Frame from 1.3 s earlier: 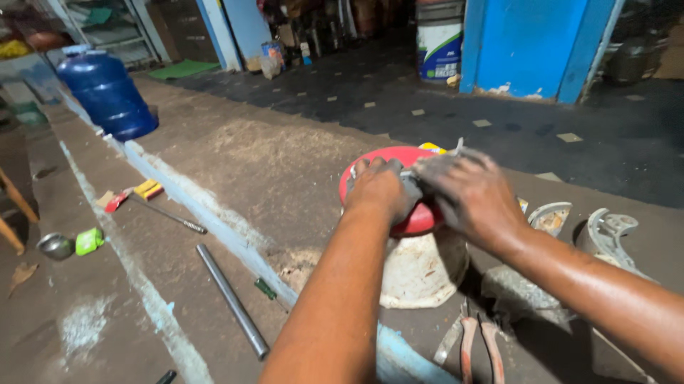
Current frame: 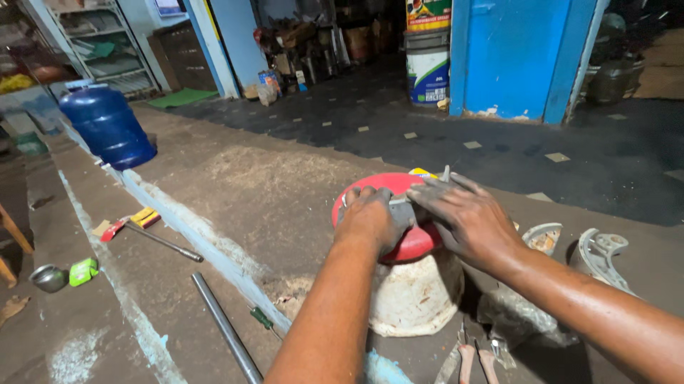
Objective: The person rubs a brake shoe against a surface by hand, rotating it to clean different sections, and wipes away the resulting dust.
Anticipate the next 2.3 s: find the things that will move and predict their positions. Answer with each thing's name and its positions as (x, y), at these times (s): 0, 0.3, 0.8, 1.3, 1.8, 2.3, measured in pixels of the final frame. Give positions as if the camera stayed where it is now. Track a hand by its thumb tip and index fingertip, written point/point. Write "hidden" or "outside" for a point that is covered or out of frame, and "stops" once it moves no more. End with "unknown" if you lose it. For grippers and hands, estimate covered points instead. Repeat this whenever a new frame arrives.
right hand: (441, 228)/(417, 194) (447, 215)/(421, 192) (461, 195)/(436, 173) (465, 197)/(439, 175) (457, 194)/(438, 170) (432, 201)/(418, 180)

